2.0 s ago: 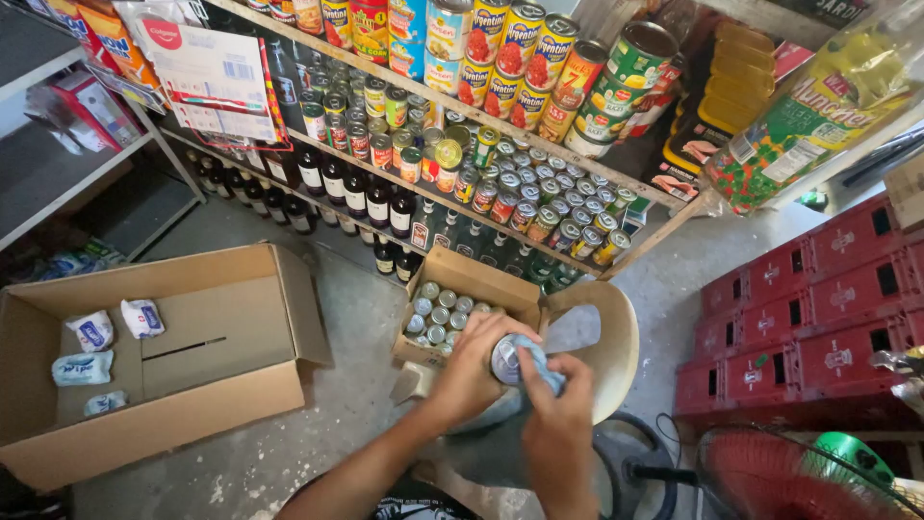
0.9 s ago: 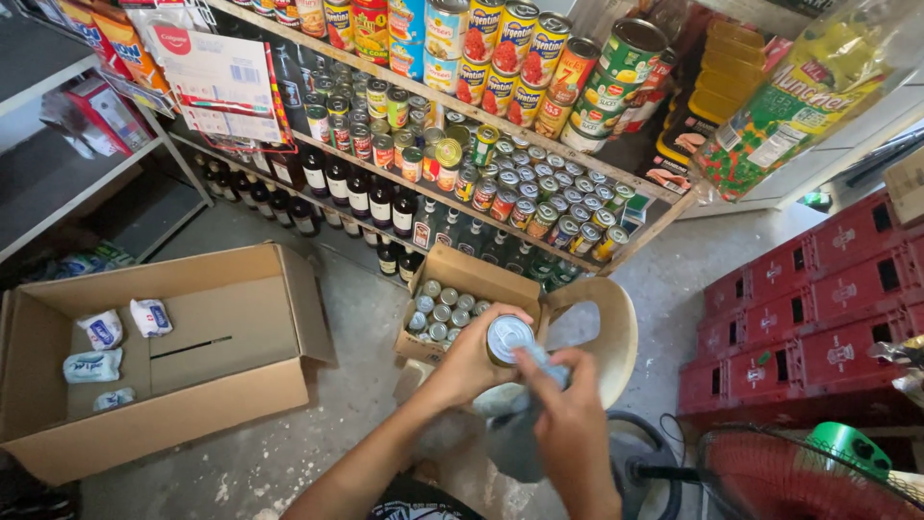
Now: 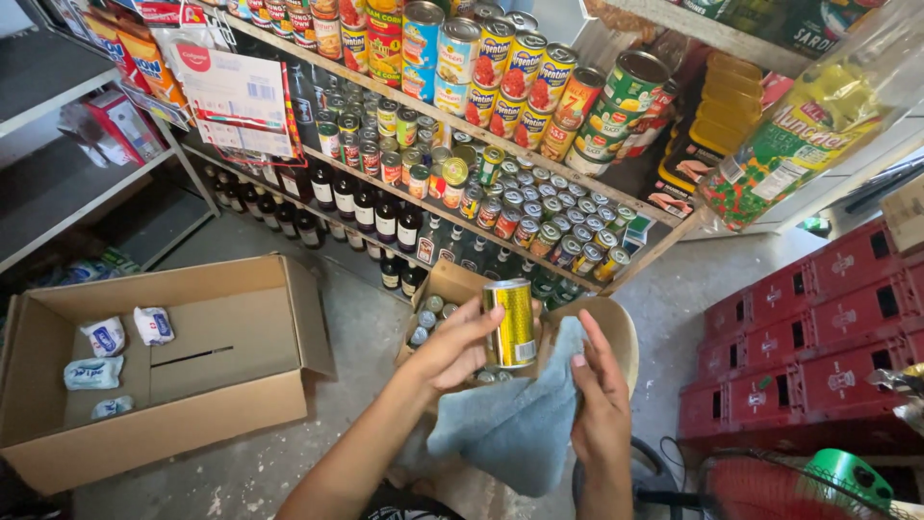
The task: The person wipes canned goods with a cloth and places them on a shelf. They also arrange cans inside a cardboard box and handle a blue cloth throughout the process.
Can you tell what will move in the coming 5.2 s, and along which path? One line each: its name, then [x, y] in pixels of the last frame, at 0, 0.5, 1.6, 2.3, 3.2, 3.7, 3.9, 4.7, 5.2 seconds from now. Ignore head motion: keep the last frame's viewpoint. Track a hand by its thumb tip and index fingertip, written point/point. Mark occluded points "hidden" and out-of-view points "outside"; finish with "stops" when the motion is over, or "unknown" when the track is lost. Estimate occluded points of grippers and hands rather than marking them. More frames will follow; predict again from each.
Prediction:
gold-labeled can: [510, 324] [505, 284] [518, 116] outside outside outside outside stops
blue cloth: [515, 419] [512, 410] [498, 314] [639, 200] [649, 153] [651, 162] stops
left hand: [497, 308]/[522, 294] [514, 287]/[531, 249] [577, 198]/[579, 121] outside outside [780, 2]/outside outside [769, 0]/outside outside
right hand: [575, 358]/[586, 317] [538, 335]/[550, 309] [540, 237]/[597, 214] [723, 49]/[779, 11] [732, 27]/outside [741, 33]/outside [739, 33]/outside [737, 34]/outside [749, 41]/outside

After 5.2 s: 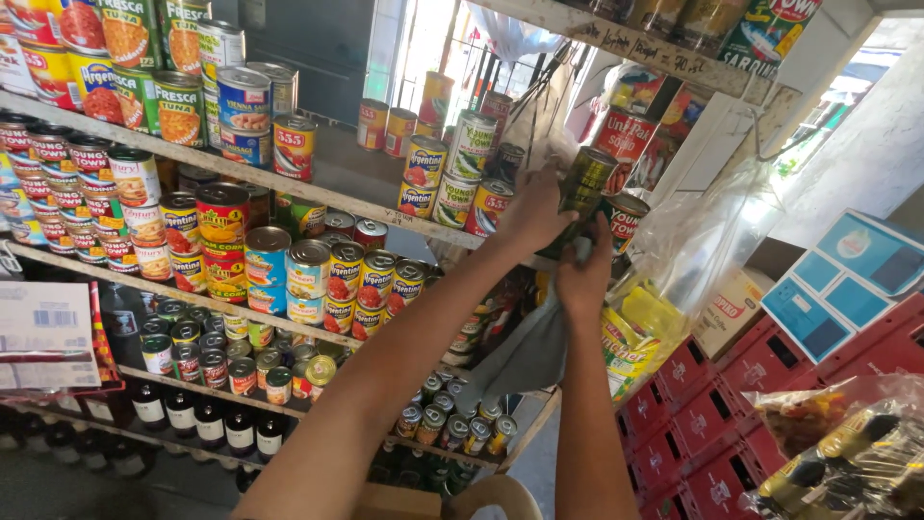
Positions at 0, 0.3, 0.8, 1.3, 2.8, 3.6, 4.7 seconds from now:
blue cloth: [527, 351] [521, 354] outside outside outside outside outside
left hand: [574, 217]/[556, 168] [538, 267]/[533, 231] [448, 417]/[453, 404] [428, 472]/[435, 460] outside outside outside/[425, 502]
right hand: [574, 249]/[603, 214] [580, 246]/[577, 251] [468, 400]/[471, 399] [443, 483]/[447, 486] [495, 517]/[493, 511] outside outside/[445, 512]

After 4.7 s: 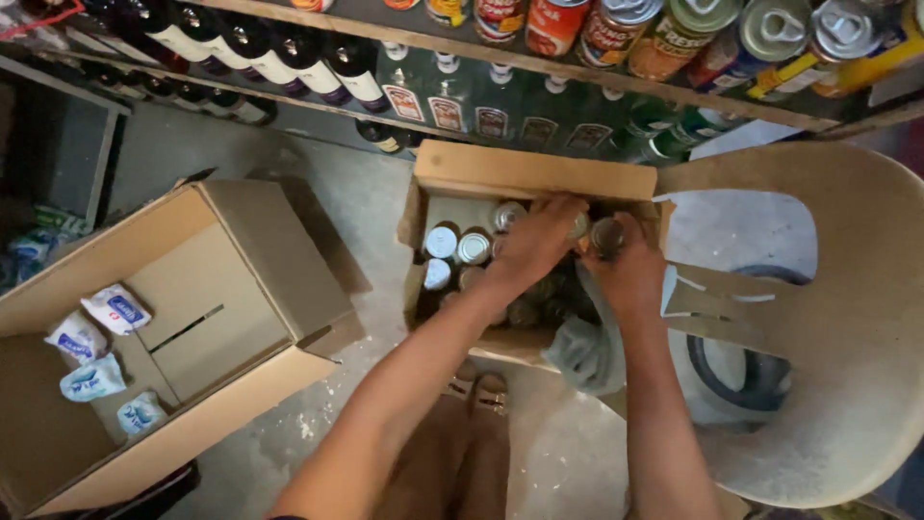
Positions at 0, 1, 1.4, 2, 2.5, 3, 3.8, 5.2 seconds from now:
orange-labeled can: [608, 235] [613, 262] stops
red-labeled can: hidden hidden hidden [541, 260] [564, 260] [580, 274] stops
small silver-topped can: hidden hidden hidden hidden hidden hidden [521, 242] [552, 245]
left hand: [572, 240]/[584, 204] [451, 254]/[465, 228] [430, 262]/[447, 221] [441, 262]/[462, 223] [453, 264]/[476, 229] [440, 256]/[442, 210] [450, 258]/[458, 211] [427, 285]/[443, 244]
right hand: [583, 254]/[618, 215] [500, 272]/[490, 239] [481, 257]/[466, 240] [544, 281]/[548, 236] [555, 281]/[576, 233] [470, 257]/[456, 220] [521, 267]/[539, 223] [457, 285]/[460, 266]

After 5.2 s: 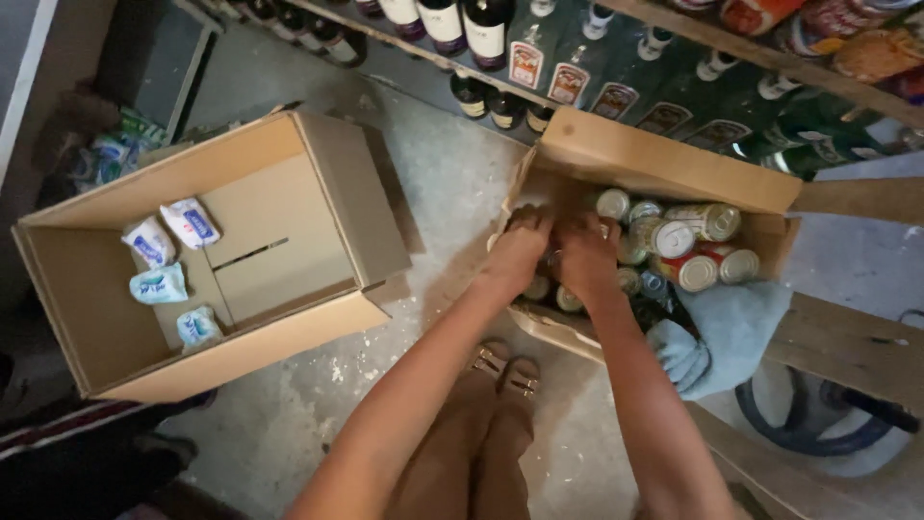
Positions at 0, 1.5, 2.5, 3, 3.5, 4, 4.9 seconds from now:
left hand: [524, 251]/[549, 214] [548, 265]/[551, 242] [599, 271]/[625, 220] [618, 250]/[638, 207] [537, 267]/[560, 230] [548, 270]/[576, 223] [574, 244]/[594, 222]
right hand: [550, 257]/[555, 240] [605, 296]/[598, 275] [622, 301]/[628, 271] [626, 305]/[632, 276] [571, 310]/[579, 314] [557, 309]/[569, 338] [563, 311]/[565, 302]

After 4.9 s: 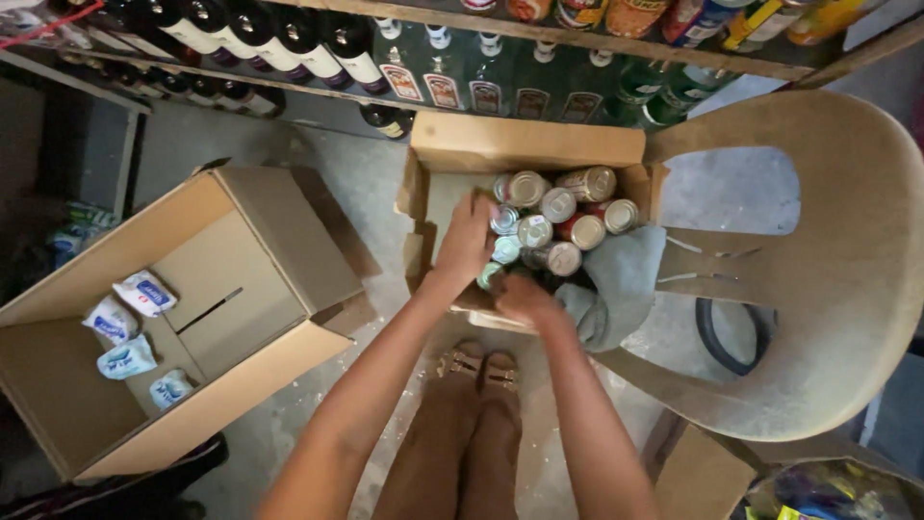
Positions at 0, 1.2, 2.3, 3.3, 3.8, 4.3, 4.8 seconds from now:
blue cloth: [616, 286] [616, 286] [639, 287] [617, 364] outside hidden hidden
small greenish-topped can: [491, 274] [526, 265] [534, 272] hidden hidden hidden hidden
left hand: [483, 237]/[494, 214] [509, 291]/[515, 249] [530, 281]/[520, 253] [577, 274]/[588, 260] [506, 350]/[533, 300] outside/[510, 428] outside
right hand: [503, 302]/[507, 294] [554, 264]/[546, 257] [592, 274]/[581, 254] [610, 324]/[614, 292] [619, 420]/[642, 369] outside outside

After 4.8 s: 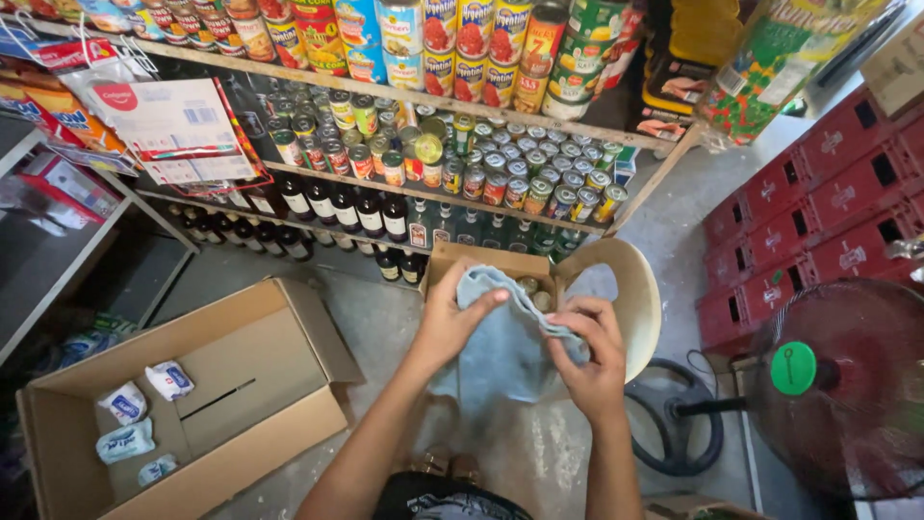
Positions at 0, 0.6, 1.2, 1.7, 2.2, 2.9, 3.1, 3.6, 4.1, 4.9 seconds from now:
blue cloth: [505, 335] [489, 323] [474, 341] [479, 338] [536, 333] [540, 325] [532, 324] [500, 324] [522, 344] [537, 286]
left hand: [504, 295]/[491, 280] [503, 275]/[502, 263] [514, 292]/[521, 287] [468, 261]/[475, 260] [533, 332]/[527, 302] [477, 297]/[481, 249] [545, 322]/[547, 291] [458, 268]/[467, 242] [432, 304]/[416, 262] [410, 248]/[409, 224]
right hand: [547, 336]/[553, 317] [546, 336]/[549, 321] [515, 325]/[531, 291] [517, 339]/[518, 315] [542, 326]/[534, 307] [607, 289]/[610, 260] [577, 277]/[588, 251] [583, 326]/[579, 304] [633, 339]/[644, 285] [682, 298]/[695, 288]

